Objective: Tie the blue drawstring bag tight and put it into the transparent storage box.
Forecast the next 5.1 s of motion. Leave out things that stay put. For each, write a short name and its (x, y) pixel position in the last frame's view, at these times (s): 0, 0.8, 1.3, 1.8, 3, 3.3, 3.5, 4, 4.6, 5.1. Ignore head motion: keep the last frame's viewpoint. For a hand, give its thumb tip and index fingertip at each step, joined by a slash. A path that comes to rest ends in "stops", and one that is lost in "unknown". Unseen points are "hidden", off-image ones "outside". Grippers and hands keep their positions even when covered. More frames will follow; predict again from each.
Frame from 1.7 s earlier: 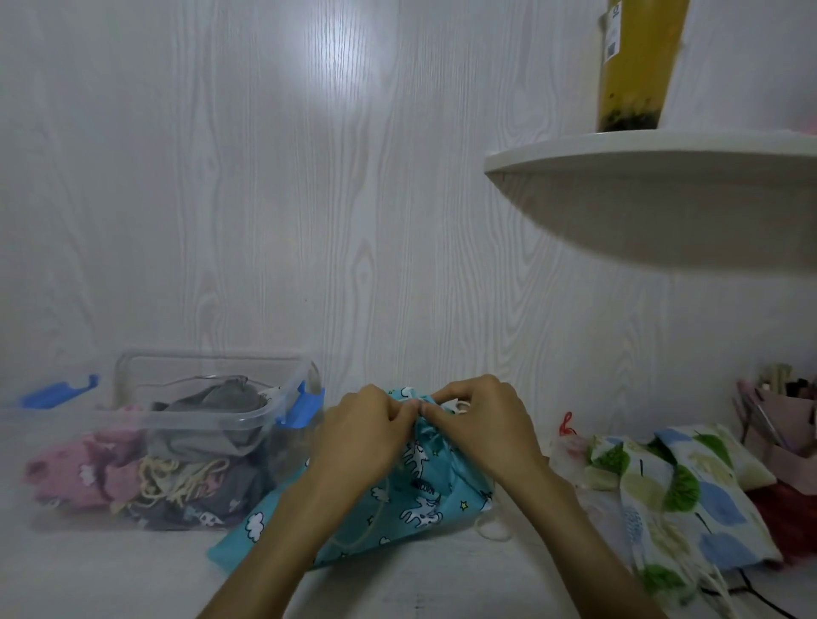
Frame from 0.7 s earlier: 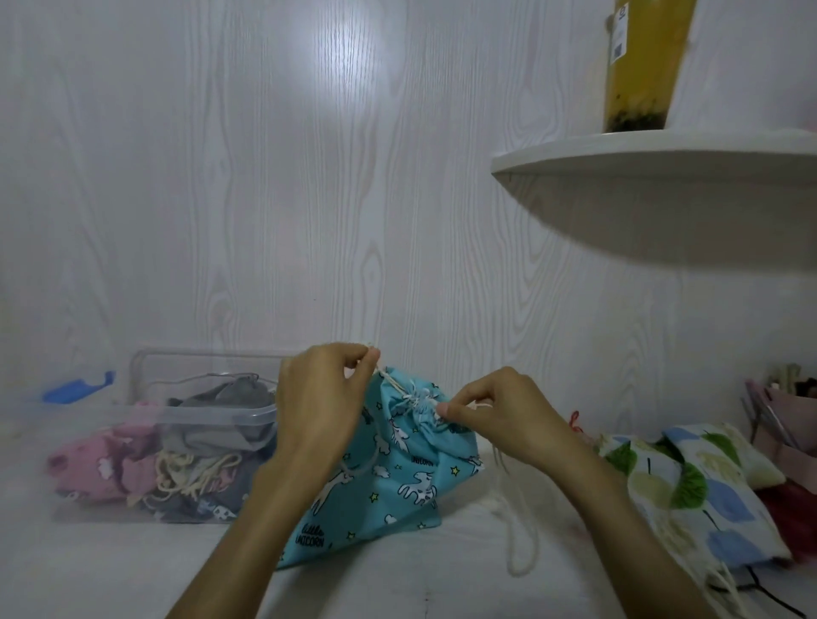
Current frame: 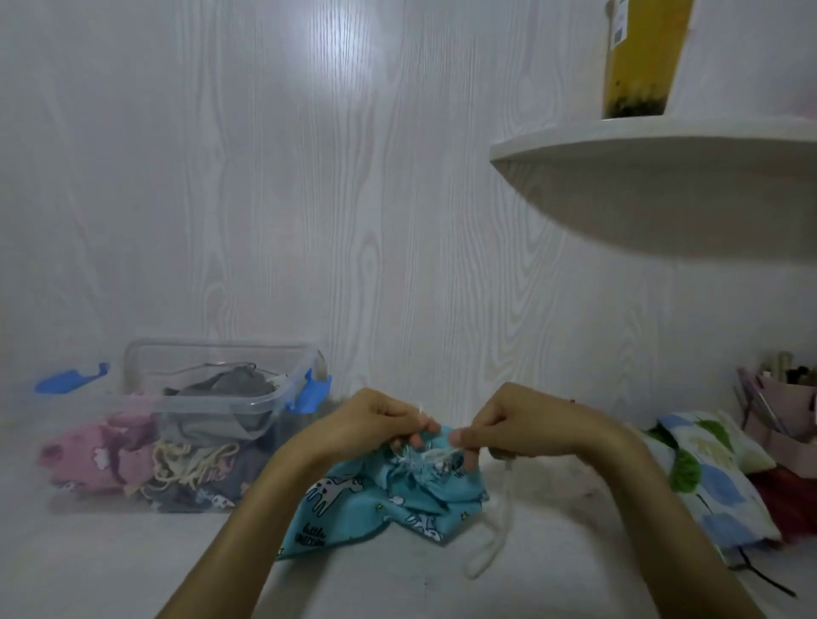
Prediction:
blue unicorn-print drawstring bag: (380, 495) (401, 495) (394, 499) (384, 495) (388, 489) (387, 481) (386, 481) (385, 483) (386, 481) (388, 476)
left hand: (427, 416)/(438, 429) (473, 422)/(500, 453) (445, 413)/(456, 462) (427, 397)/(426, 437) (431, 396)/(443, 415) (430, 392)/(439, 388) (428, 403)/(432, 398) (422, 397)/(426, 382) (434, 396)/(436, 377) (421, 389)/(426, 375)
right hand: (442, 434)/(463, 468) (474, 373)/(466, 388) (439, 423)/(421, 407) (431, 415)/(427, 415) (438, 393)/(438, 392) (433, 417)/(425, 413) (435, 394)/(433, 397) (427, 407)/(422, 414) (438, 403)/(430, 403) (508, 405)/(518, 372)

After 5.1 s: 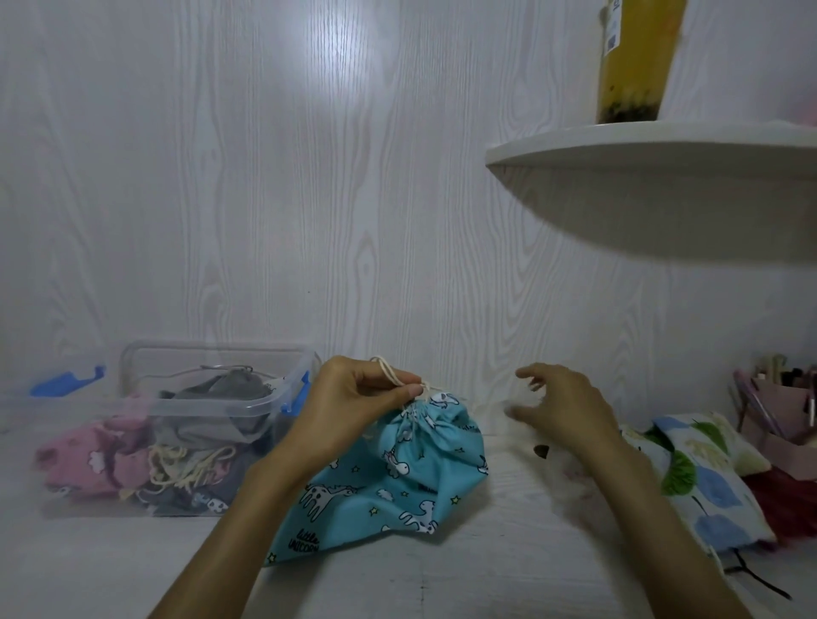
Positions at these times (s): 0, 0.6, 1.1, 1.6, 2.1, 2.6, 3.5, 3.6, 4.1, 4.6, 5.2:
blue unicorn-print drawstring bag: (383, 479) (386, 473) (377, 467) (372, 472) (385, 511) (389, 510) (394, 496) (394, 495) (393, 489) stops
left hand: (416, 392)/(421, 377) (417, 365)/(428, 378) (368, 344)/(382, 353) (375, 330)/(400, 341) (472, 468)/(491, 476) (475, 450)/(493, 482) (439, 406)/(452, 430) (440, 408)/(454, 434) (434, 399)/(442, 399) (435, 420)/(442, 397) (425, 390)/(420, 382)
right hand: (504, 408)/(514, 375) (442, 388)/(441, 387) (450, 374)/(447, 403) (430, 408)/(441, 432) (463, 406)/(494, 442) (456, 354)/(441, 361) (517, 355)/(533, 331) (476, 383)/(472, 366) (444, 417)/(445, 409) (439, 387)/(425, 395) (427, 395)/(417, 409)

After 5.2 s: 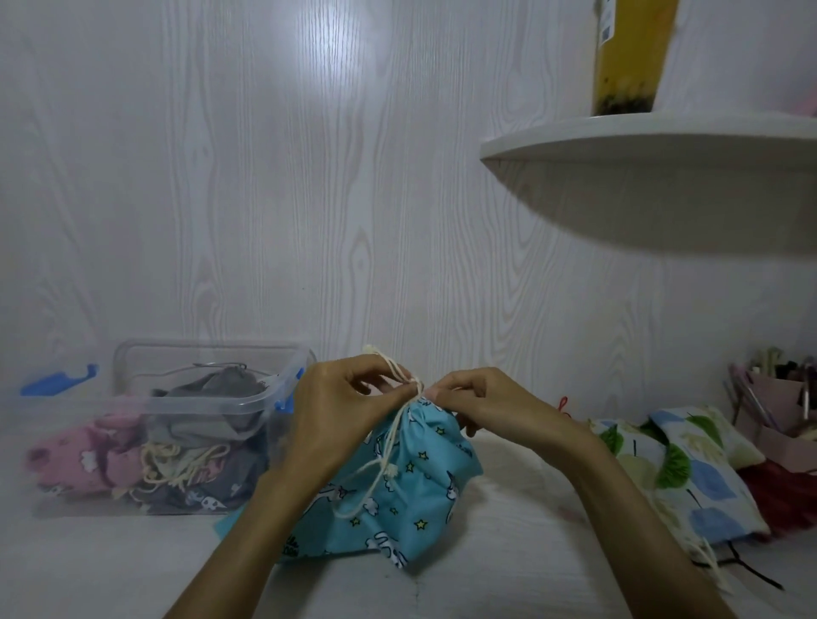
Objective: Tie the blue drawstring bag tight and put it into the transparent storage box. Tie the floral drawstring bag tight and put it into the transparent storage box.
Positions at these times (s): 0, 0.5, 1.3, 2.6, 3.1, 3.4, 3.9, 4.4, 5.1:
blue unicorn-print drawstring bag: (383, 485) (384, 468) (380, 473) (384, 510) (227, 307) (185, 372) (180, 386) (150, 375) (150, 375)
floral drawstring bag: (687, 475) (687, 475) (687, 475) (687, 475) (687, 475) (687, 475) (687, 475) (687, 475) (716, 477)
left hand: (418, 386)/(414, 378) (411, 370)/(413, 367) (406, 380)/(404, 386) (388, 536)/(388, 512) (177, 321)/(187, 299) (142, 386)/(116, 362) (150, 379)/(171, 369) (373, 422)/(383, 401) (623, 456)/(624, 438)
right hand: (421, 391)/(412, 404) (442, 358)/(442, 361) (454, 355)/(450, 379) (367, 485)/(349, 465) (192, 308)/(231, 282) (199, 353)/(217, 299) (209, 371)/(196, 372) (483, 465)/(463, 462) (694, 463)/(665, 450)

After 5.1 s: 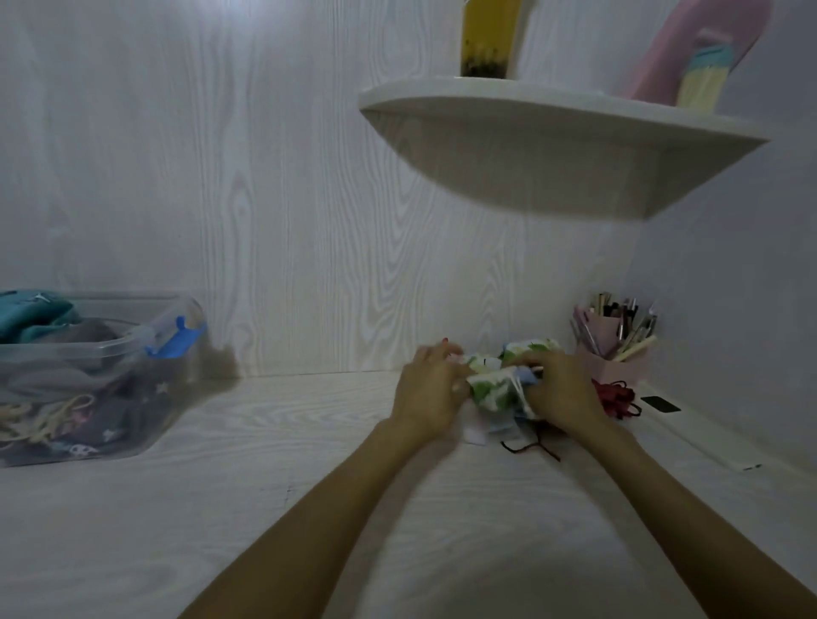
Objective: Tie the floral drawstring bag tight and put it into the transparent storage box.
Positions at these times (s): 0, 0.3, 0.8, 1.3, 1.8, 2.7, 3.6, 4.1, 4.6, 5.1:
floral drawstring bag: (508, 380) (466, 326) (367, 395) (359, 424) (353, 422) (350, 394) (353, 399) (353, 386) (360, 394) (358, 396)
translucent pouch with red tie: (488, 424) (488, 424) (300, 444) (280, 463) hidden hidden hidden hidden hidden hidden
left hand: (469, 378)/(474, 364) (391, 273)/(412, 281) (261, 283)/(277, 293) (262, 373)/(257, 371) (275, 407)/(288, 411) (267, 428)/(253, 485) (258, 474)/(252, 448) (256, 412)/(266, 444) (211, 432)/(218, 446) (296, 451)/(286, 507)
right hand: (518, 378)/(502, 371) (481, 264)/(462, 247) (364, 322)/(366, 334) (324, 380)/(340, 403) (358, 397)/(360, 445) (399, 425)/(416, 435) (395, 458)/(405, 434) (391, 401)/(392, 434) (414, 415)/(409, 441) (343, 466)/(366, 459)

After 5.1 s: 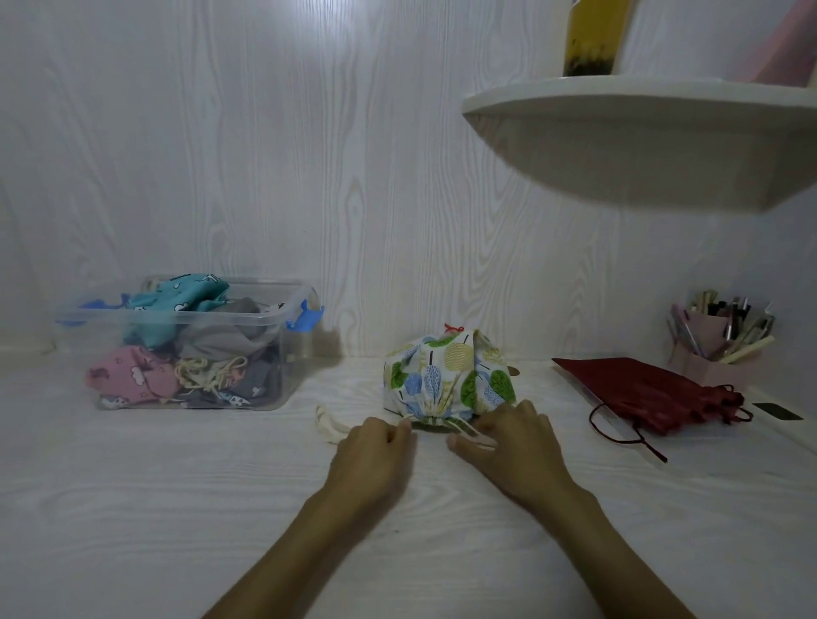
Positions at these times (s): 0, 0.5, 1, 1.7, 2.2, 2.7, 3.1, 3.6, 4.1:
floral drawstring bag: (447, 379) (441, 362) (439, 343) (456, 363) (456, 366) (452, 363) (445, 361) (447, 363) (442, 358)
left hand: (408, 415)/(399, 461) (375, 319)/(382, 326) (353, 251)/(367, 247) (476, 347)/(474, 366) (452, 312)/(471, 335) (436, 297)/(454, 320) (403, 286)/(423, 301) (416, 290)/(429, 306) (420, 292)/(429, 290)
right hand: (448, 432)/(464, 431) (441, 321)/(441, 354) (435, 268)/(439, 297) (468, 243)/(482, 282) (459, 278)/(451, 295) (429, 296)/(422, 291) (505, 257)/(497, 266) (434, 299)/(433, 298) (409, 308)/(427, 301)

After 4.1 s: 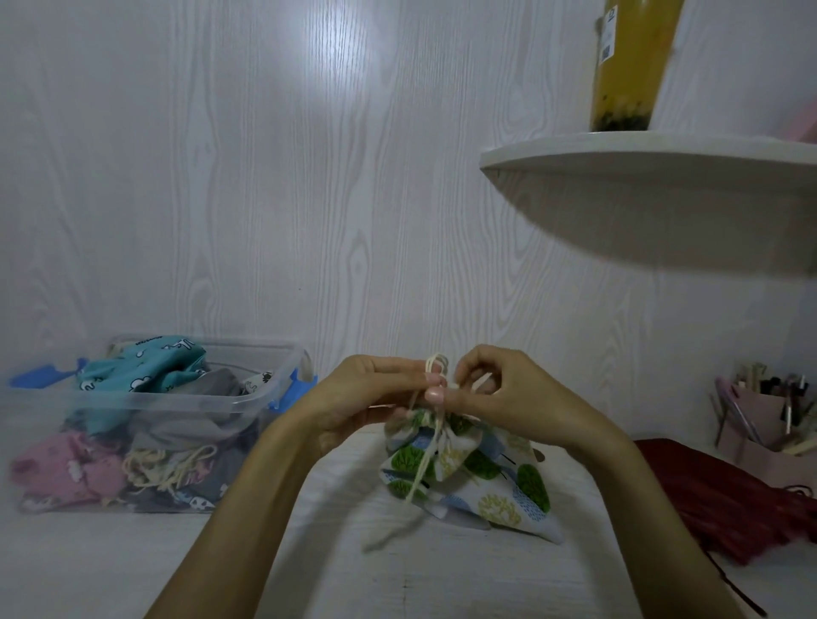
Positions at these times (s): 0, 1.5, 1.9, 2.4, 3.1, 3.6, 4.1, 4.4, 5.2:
floral drawstring bag: (467, 470) (452, 464) (459, 460) (458, 453) (460, 465) (457, 449) (453, 466) (450, 466) (458, 461)
left hand: (439, 380)/(449, 374) (422, 344)/(424, 345) (408, 333)/(413, 337) (390, 331)/(398, 341) (405, 339)/(413, 349) (367, 340)/(378, 344) (389, 347)/(398, 352) (420, 379)/(410, 402) (395, 351)/(410, 357)
right hand: (426, 403)/(446, 388) (411, 377)/(408, 392) (432, 381)/(424, 387) (517, 322)/(514, 352) (423, 387)/(418, 396) (490, 387)/(486, 395) (420, 399)/(422, 405) (429, 386)/(432, 398) (440, 393)/(441, 405)

